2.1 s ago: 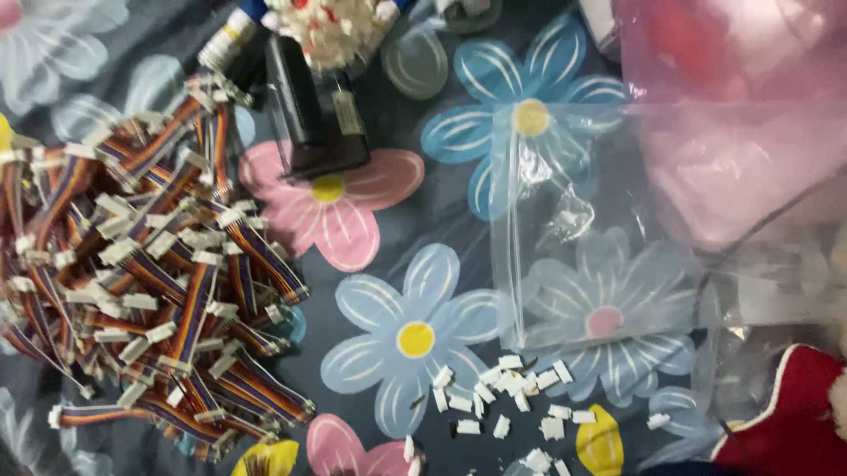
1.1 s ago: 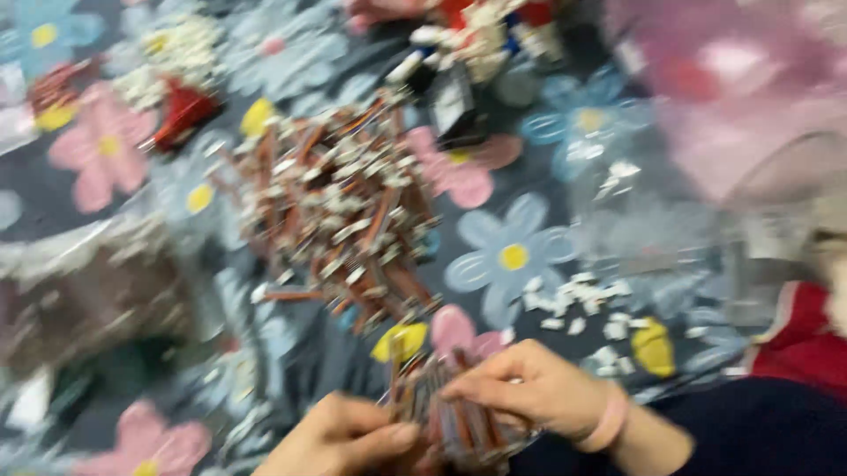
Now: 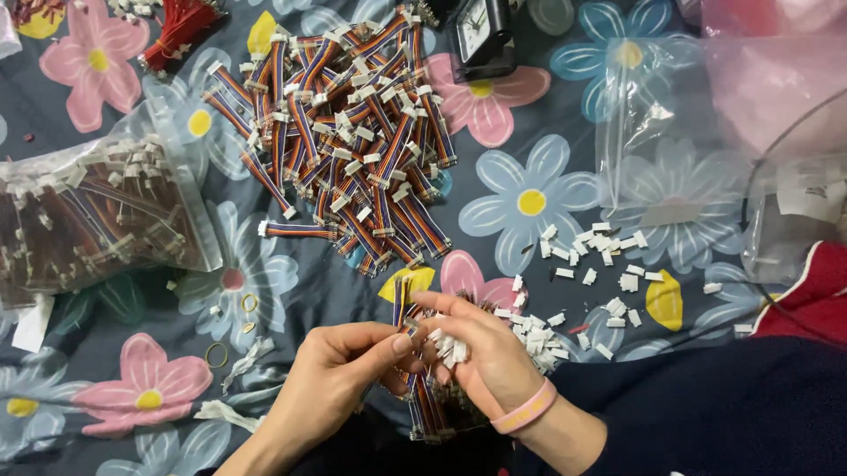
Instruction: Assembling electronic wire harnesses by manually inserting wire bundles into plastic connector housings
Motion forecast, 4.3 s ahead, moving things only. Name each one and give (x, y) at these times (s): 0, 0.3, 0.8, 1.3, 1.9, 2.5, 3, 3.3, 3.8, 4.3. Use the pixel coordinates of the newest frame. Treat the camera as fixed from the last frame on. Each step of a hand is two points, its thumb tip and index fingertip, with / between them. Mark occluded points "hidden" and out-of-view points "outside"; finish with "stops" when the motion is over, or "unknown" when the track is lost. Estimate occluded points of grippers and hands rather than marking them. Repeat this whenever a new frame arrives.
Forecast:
rainbow ribbon cable: (416, 354) (419, 360) (410, 357) (404, 382) (398, 387) (386, 390) (390, 379) (395, 370) (393, 367) (356, 242)
handful of white connector housings: (449, 348) (447, 350) hidden hidden (465, 347) (460, 352) (456, 356) (462, 352) (457, 359) (522, 290)
white connector housing: hidden (425, 332) (414, 342) (423, 355) (420, 360) (417, 365) (413, 363) (417, 357) (415, 359) hidden
left hand: (406, 341)/(420, 357) (414, 355)/(425, 368) (405, 354)/(419, 364) (409, 385)/(408, 408) (409, 386)/(401, 406) (406, 385)/(397, 406) (414, 376)/(393, 403) (398, 368)/(386, 398) (400, 367)/(377, 394) (377, 275)/(370, 257)
right hand: (434, 319)/(410, 299) (430, 321)/(417, 329) (425, 348)/(412, 340) (429, 357)/(417, 352) (429, 361)/(417, 353) (426, 369)/(415, 359) (416, 367)/(414, 361) (420, 358)/(420, 351) (417, 362)/(414, 354) (509, 243)/(492, 260)

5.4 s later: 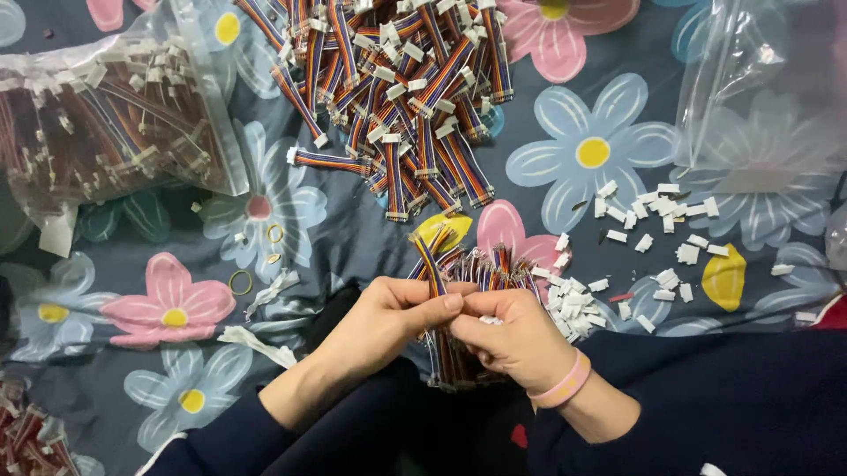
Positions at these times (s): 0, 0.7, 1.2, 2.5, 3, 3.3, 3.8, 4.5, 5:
rainbow ribbon cable: (434, 275) (434, 306) (452, 354) (450, 325) (450, 334) (434, 331) (426, 332) (433, 332) (438, 332)
handful of white connector housings: (490, 321) (508, 310) hidden hidden (503, 304) (504, 297) hidden hidden hidden
left hand: (458, 305)/(474, 301) (440, 275)/(470, 281) (479, 333)/(484, 357) (458, 316)/(470, 316) (466, 335)/(474, 340) (450, 330)/(450, 341) (445, 326)/(448, 337) (446, 327)/(437, 346) (445, 328)/(438, 347)
right hand: (455, 325)/(467, 341) (461, 324)/(444, 312) (461, 295)/(455, 298) (467, 306)/(453, 309) (468, 314)/(454, 300) (478, 310)/(462, 292) (474, 314)/(463, 295) stops

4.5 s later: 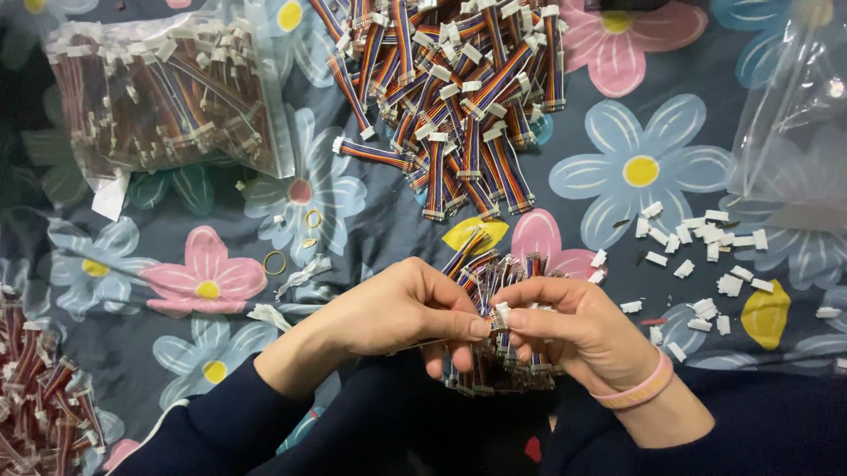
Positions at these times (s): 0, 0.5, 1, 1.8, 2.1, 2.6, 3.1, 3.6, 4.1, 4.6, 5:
rainbow ribbon cable: (470, 336) (474, 336) (474, 336) (478, 331) (474, 330) (478, 315) (487, 307) (480, 309) (479, 312) (477, 318) (470, 317)
left hand: (488, 333)/(475, 351) (485, 334)/(476, 352) (481, 332)/(472, 349) (491, 335)/(473, 353) (488, 335)/(467, 350) (499, 330)/(468, 351) (503, 306)/(484, 342) (507, 309)/(500, 338) (485, 306)/(455, 333) (486, 323)/(468, 345) (478, 321)/(435, 332)
right hand: (512, 321)/(495, 305) (512, 322)/(495, 306) (513, 318)/(498, 306) (509, 319)/(494, 306) (506, 325)/(494, 308) (492, 313)/(486, 307) (506, 308)/(500, 300) (510, 309)/(499, 301) (498, 314)/(495, 308) (494, 314)/(492, 307) (491, 319)/(489, 310)

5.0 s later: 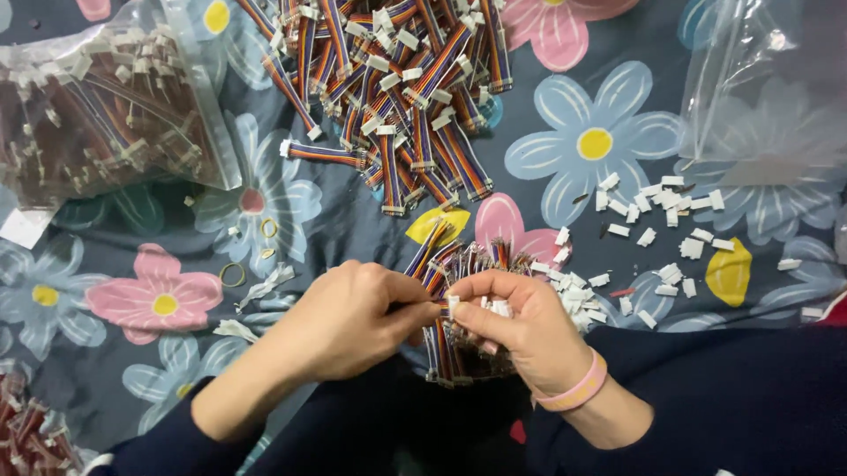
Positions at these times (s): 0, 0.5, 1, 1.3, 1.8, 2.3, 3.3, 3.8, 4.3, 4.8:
rainbow ribbon cable: (431, 309) (432, 310) (426, 318) (434, 305) (441, 299) (432, 277) (415, 117) stops
rainbow ribbon cable: hidden hidden hidden hidden hidden hidden (418, 241) (443, 258) (456, 322) (489, 293)
white connector housing: (454, 307) (455, 306) (454, 304) (452, 301) (453, 299) (456, 276) (404, 70) stops
left hand: (438, 312)/(397, 329) (449, 315)/(419, 344) (433, 300)/(433, 316) (439, 298)/(437, 305) (437, 299)/(428, 310) (446, 269)/(432, 292) (427, 262)/(420, 269) (460, 258)/(473, 268) (470, 304)/(489, 319) outside
right hand: (453, 308)/(451, 300) (456, 311)/(453, 299) (454, 309)/(450, 297) (455, 308)/(451, 297) (454, 306)/(452, 295) (472, 279)/(460, 273) (453, 276)/(446, 293) (439, 302)/(466, 327) (474, 265)/(442, 280) (523, 236)/(508, 240)

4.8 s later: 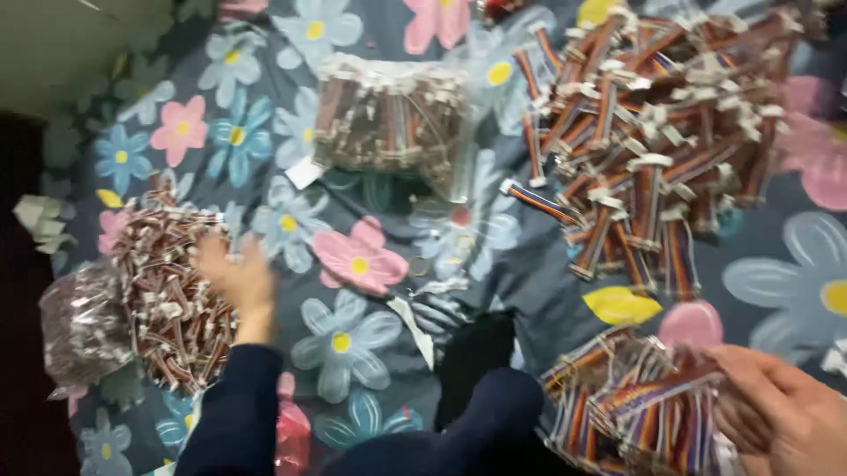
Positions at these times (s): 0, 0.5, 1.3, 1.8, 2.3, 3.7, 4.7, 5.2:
rainbow ribbon cable: (658, 393) (641, 388) (641, 403) (634, 391) (626, 360) (621, 390) (585, 388) (574, 384)
handful of white connector housings: hidden hidden hidden hidden (647, 381) (665, 389) hidden hidden
left hand: (246, 238)/(221, 236) (226, 274)/(205, 281) (649, 378)/(637, 395) (645, 369)/(638, 376) (629, 359)/(631, 358) (633, 386)/(637, 400) (614, 392)/(603, 400) (610, 394)/(599, 403)
right hand: (725, 356)/(700, 352) (698, 358)/(678, 353) (666, 365)/(649, 356) (655, 359)/(636, 345) (668, 356)/(637, 332) (633, 388)/(629, 363) (633, 390)/(618, 366) (632, 394)/(619, 371)

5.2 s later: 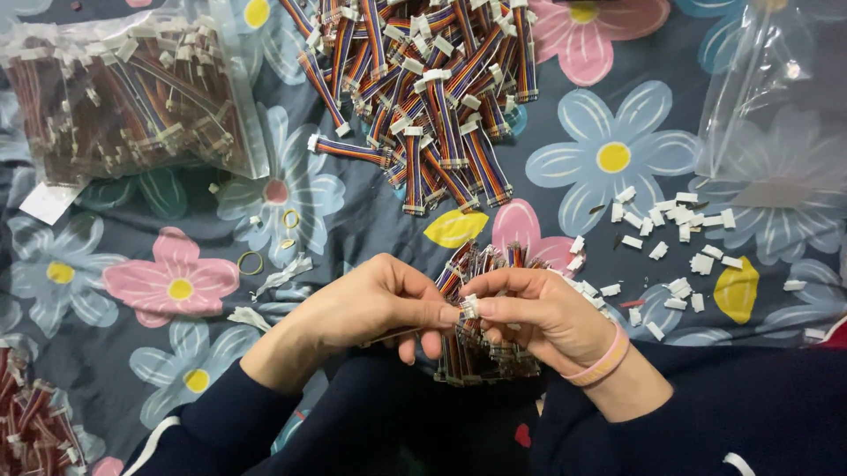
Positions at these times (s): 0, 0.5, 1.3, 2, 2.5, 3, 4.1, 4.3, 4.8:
rainbow ribbon cable: (426, 325) (425, 326) (446, 328) (441, 316) (443, 310) (443, 305) (445, 302) (449, 294) (432, 281)
handful of white connector housings: hidden hidden (505, 304) (503, 305) (504, 302) (501, 303) (503, 300) (503, 297) (514, 287)
white connector housing: (471, 305) (469, 309) (467, 313) (463, 305) (466, 299) (461, 303) (465, 297) (467, 294) (480, 282)
left hand: (454, 322)/(450, 334) (452, 324)/(446, 334) (458, 332)/(449, 339) (454, 319)/(450, 331) (442, 313)/(444, 338) (448, 305)/(445, 327) (457, 309)/(459, 333) (454, 297)/(447, 301) (457, 281)/(457, 270)
right hand: (479, 311)/(466, 293) (477, 313)/(467, 294) (475, 318)/(465, 301) (464, 310)/(462, 294) (467, 301)/(464, 286) (462, 306)/(459, 290) (468, 301)/(461, 286) (467, 296)/(464, 282) (479, 283)/(476, 270)

